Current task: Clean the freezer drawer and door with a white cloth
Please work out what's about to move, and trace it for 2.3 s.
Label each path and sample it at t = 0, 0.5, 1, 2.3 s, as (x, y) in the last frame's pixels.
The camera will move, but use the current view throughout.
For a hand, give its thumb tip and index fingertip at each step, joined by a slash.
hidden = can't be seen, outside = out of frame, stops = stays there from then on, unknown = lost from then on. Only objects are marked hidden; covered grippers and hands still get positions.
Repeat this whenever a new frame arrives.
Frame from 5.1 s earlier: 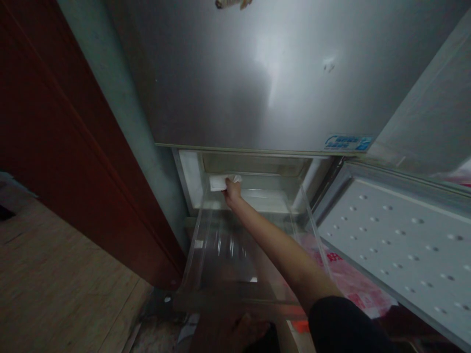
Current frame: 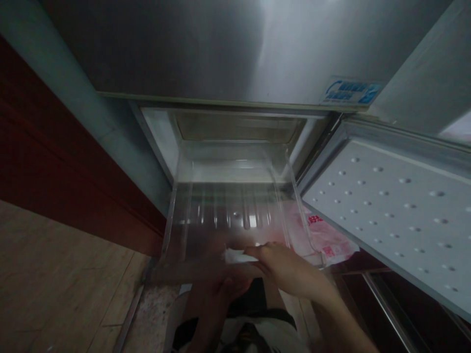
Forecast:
white cleaning cloth: (240, 257) (229, 259) (218, 260) (236, 258)
left hand: (234, 274)/(243, 275) (231, 273)/(237, 278) (242, 272)/(242, 285) (234, 275)/(241, 280)
right hand: (257, 262)/(245, 260) (241, 268)/(232, 269) (231, 277)/(220, 271) (249, 269)/(235, 265)

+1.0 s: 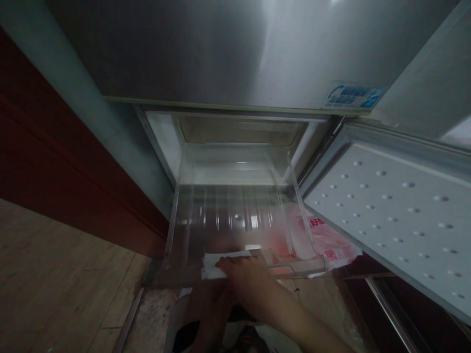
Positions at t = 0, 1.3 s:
white cleaning cloth: (219, 263) (238, 260)
right hand: (233, 280)/(221, 274) (250, 273)/(237, 268)

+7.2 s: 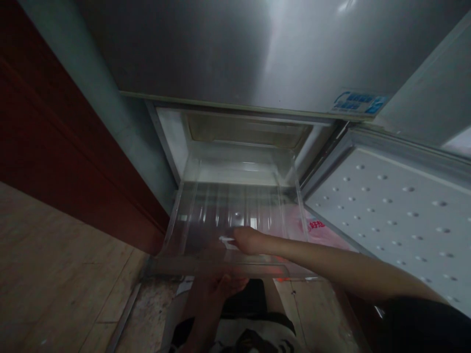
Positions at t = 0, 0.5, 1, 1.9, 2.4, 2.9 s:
white cleaning cloth: (229, 241) (211, 246) (260, 245) (212, 242) (186, 240) (176, 251)
right hand: (228, 243)/(233, 242) (206, 254)/(205, 247) (263, 247)/(265, 249) unknown

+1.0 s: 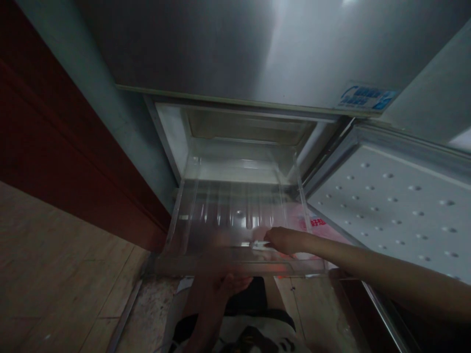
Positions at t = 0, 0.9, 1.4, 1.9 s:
white cleaning cloth: (261, 243) (213, 240) (187, 238) (177, 250)

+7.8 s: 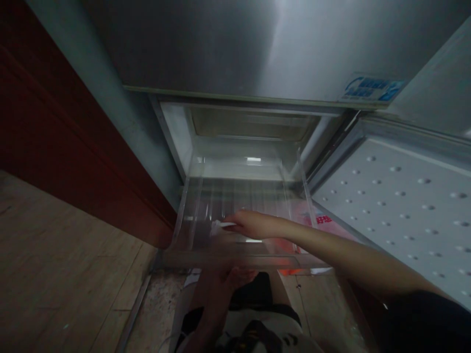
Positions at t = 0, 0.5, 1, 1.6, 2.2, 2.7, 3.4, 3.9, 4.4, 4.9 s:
white cleaning cloth: (223, 229) (258, 237) (337, 243) (340, 225) (342, 210) (352, 215) (299, 210) (341, 205) (267, 205) (266, 200)
clear plastic freezer drawer: (245, 202) (244, 203) (242, 206) (250, 193) (246, 181) (241, 181) (243, 181) (249, 182) stops
left hand: (239, 264)/(247, 268) (239, 261)/(247, 265) (245, 259)/(250, 261) (247, 230)/(251, 235) (245, 206)/(249, 213) (241, 204)/(247, 210) (244, 205)/(251, 211) (252, 204)/(260, 210) (253, 206)/(254, 199) (260, 203)/(255, 193)
right hand: (225, 232)/(225, 240) (266, 241)/(265, 252) (362, 230)/(341, 219) unknown

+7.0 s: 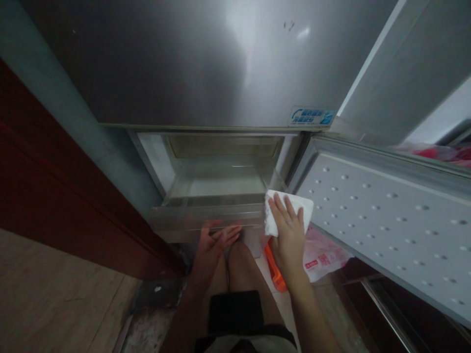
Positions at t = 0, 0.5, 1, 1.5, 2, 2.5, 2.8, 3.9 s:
white cleaning cloth: (288, 213) (186, 219) (242, 216) (299, 212) (184, 221) (241, 217) (291, 211) (229, 256)
clear plastic freezer drawer: (226, 195) (227, 196) (227, 196) (228, 197) (227, 196) (230, 196) (229, 197) (240, 199)
right hand: (280, 231)/(269, 200) (169, 232)/(161, 214) (237, 228)/(220, 209) (291, 227)/(281, 199) (167, 233)/(160, 214) (238, 229)/(220, 210) (289, 227)/(277, 199) (225, 281)/(214, 279)

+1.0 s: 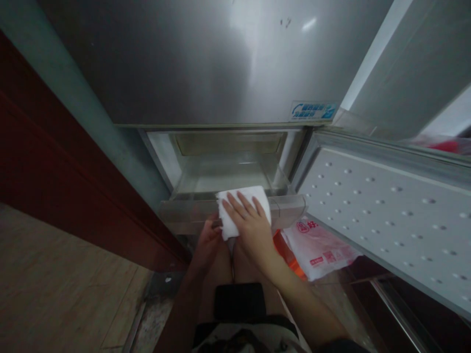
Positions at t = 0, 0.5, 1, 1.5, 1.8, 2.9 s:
white cleaning cloth: (244, 210) (300, 207) (190, 213) (243, 210) (292, 205) (229, 243)
clear plastic freezer drawer: (230, 191) (230, 191) (229, 190) (232, 191) (232, 191) (240, 192)
right hand: (239, 221)/(223, 203) (292, 221)/(282, 194) (175, 224)/(168, 206) (240, 222)/(223, 204) (290, 221)/(278, 194) (224, 264)/(214, 262)

